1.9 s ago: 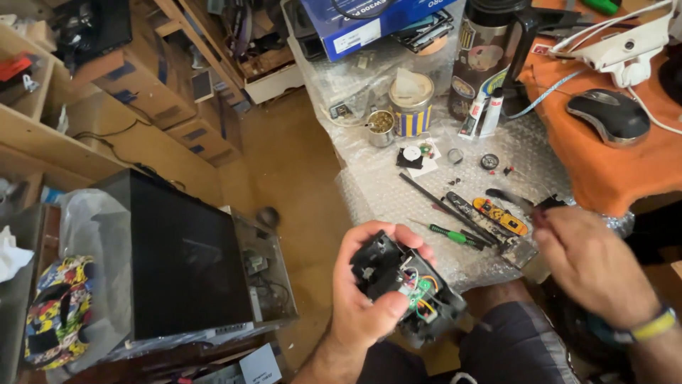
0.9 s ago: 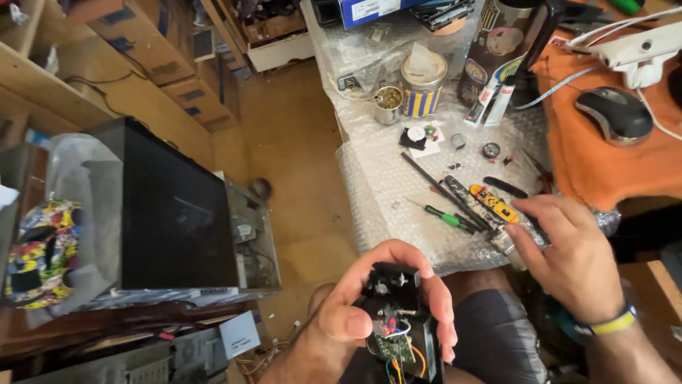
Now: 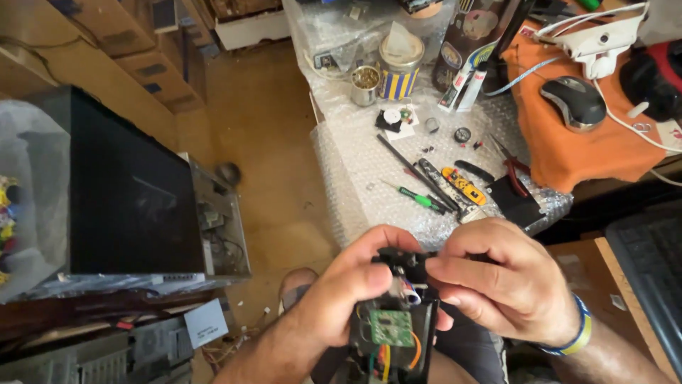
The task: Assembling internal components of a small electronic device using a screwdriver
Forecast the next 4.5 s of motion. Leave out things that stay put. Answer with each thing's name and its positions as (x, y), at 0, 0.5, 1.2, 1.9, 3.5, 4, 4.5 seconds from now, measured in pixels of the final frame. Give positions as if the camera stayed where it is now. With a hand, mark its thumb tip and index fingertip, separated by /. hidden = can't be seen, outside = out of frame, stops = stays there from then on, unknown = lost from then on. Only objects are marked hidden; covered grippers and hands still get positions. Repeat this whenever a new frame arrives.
black toy car chassis with circuit board: (393, 322) (413, 285) (453, 253) (468, 241) outside (646, 244) (573, 234)
left hand: (387, 278)/(415, 254) (425, 229)/(447, 224) (545, 178)/(512, 186) (550, 176)/(509, 155) (655, 278)/(621, 208) (671, 270)/(670, 259) (671, 214)/outside
right hand: (454, 297)/(429, 267) (471, 270)/(495, 236) (507, 219)/(562, 190) (594, 253)/(566, 175) unknown

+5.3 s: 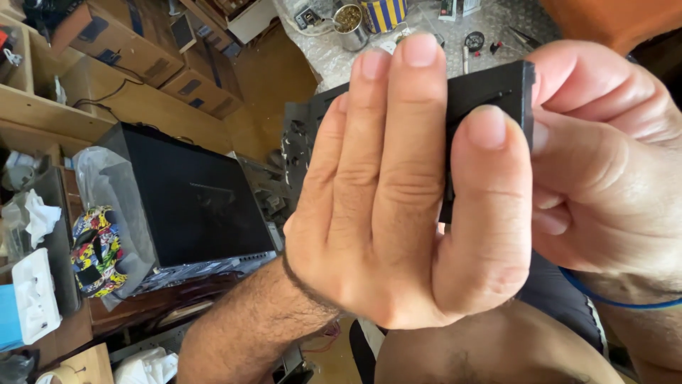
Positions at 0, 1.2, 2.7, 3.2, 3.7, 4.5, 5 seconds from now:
black toy car chassis with circuit board: (456, 123) (432, 139) (403, 162) (370, 219) (377, 267) (419, 175) (433, 284)
left hand: (518, 100)/(484, 130) (476, 124)/(449, 168) (456, 143)/(403, 208) (442, 296)/(342, 156) (358, 315)/(383, 185) (430, 199)/(400, 122) (443, 256)/(428, 228)
right hand: (515, 116)/(498, 108) (502, 137)/(486, 122) unknown

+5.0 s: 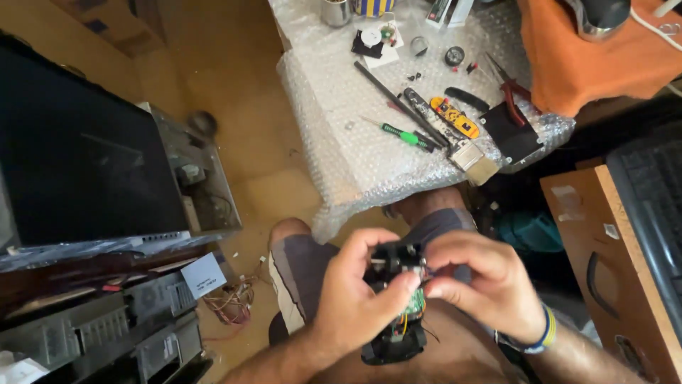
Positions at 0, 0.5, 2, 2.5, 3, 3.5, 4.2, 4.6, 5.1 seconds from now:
black toy car chassis with circuit board: (396, 301) (403, 288) (396, 287) (393, 288) (406, 296) (428, 288) (413, 284) (394, 286) (357, 297)
left hand: (411, 274)/(398, 243) (426, 291)/(405, 244) (412, 288)/(395, 229) (409, 283)/(395, 231) (418, 309)/(404, 267) (444, 297)/(425, 264) (433, 303)/(404, 270) (409, 313)/(383, 274) (333, 331)/(333, 267)
right hand: (426, 288)/(430, 265) (442, 283)/(438, 275) (423, 274)/(416, 249) (414, 274)/(410, 250) (446, 298)/(447, 278) (457, 295)/(453, 283) (442, 290)/(432, 277) (419, 301)/(425, 278) (371, 320)/(396, 281)

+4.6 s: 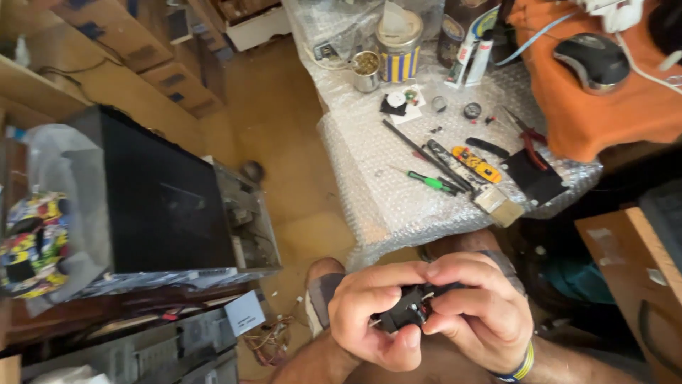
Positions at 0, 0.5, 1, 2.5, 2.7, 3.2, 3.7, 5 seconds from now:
black toy car chassis with circuit board: (407, 309) (374, 315) (370, 305) (382, 308) (385, 310) (387, 311) (362, 274) (349, 240)
green and black screwdriver: (428, 181) (428, 181) (428, 181) (428, 181) (428, 181) (428, 181) (428, 181) (437, 259)
left hand: (416, 329)/(394, 295) (351, 334)/(354, 288) (351, 311)/(367, 275) (387, 327)/(380, 287) (390, 330)/(384, 289) (392, 328)/(387, 287) (360, 268)/(351, 254) (349, 227)/(336, 217)
right hand: (433, 327)/(439, 307) (389, 340)/(409, 305) (376, 334)/(391, 289) (396, 317)/(402, 290) (400, 322)/(402, 294) (401, 322)/(405, 296) (424, 238)/(427, 221) (459, 279)/(471, 262)

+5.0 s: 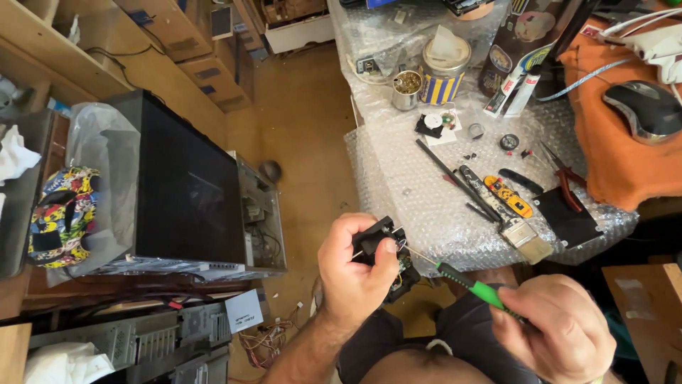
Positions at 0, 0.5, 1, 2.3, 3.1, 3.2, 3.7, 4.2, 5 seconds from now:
green and black screwdriver: (472, 286) (466, 285) (466, 286) (473, 294) (468, 295) (466, 294) (464, 297) (462, 295) (458, 291)
left hand: (387, 241)/(375, 229) (390, 242)/(376, 231) (390, 243)/(377, 231) (403, 254)/(384, 240) (401, 252)/(382, 238) stops
right hand: (494, 310)/(509, 294) (486, 308)/(501, 295) (485, 310)/(500, 297) (472, 309)/(496, 291) (463, 312)/(486, 290) (470, 313)/(485, 295) (463, 315)/(483, 291) (463, 312)/(485, 294) (463, 306)/(477, 295)

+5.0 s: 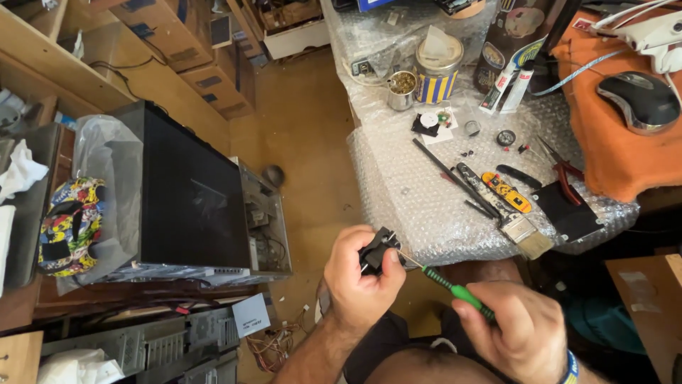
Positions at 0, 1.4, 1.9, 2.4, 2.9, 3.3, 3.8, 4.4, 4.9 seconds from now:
black toy car chassis with circuit board: (377, 252) (375, 255) (379, 252) (377, 252) (378, 252) (379, 254) (392, 255) (422, 236) (444, 217)
green and black screwdriver: (454, 288) (455, 288) (455, 287) (454, 287) (458, 289) (460, 288) (479, 285) (503, 268) (517, 261)
left hand: (391, 251)/(373, 239) (388, 251)/(370, 239) (390, 248)/(373, 236) (391, 250)/(373, 237) (391, 254)/(372, 240) (393, 254)/(373, 242) (411, 266)/(385, 246) (438, 239)/(419, 224) (461, 220)/(442, 206)
right hand: (461, 303)/(475, 292) (453, 309)/(475, 283) (452, 308)/(476, 282) (458, 302)/(474, 289) (462, 304)/(477, 285) (471, 300)/(476, 289) (496, 299)/(492, 276) (513, 277)/(507, 262) (521, 271)/(520, 258)

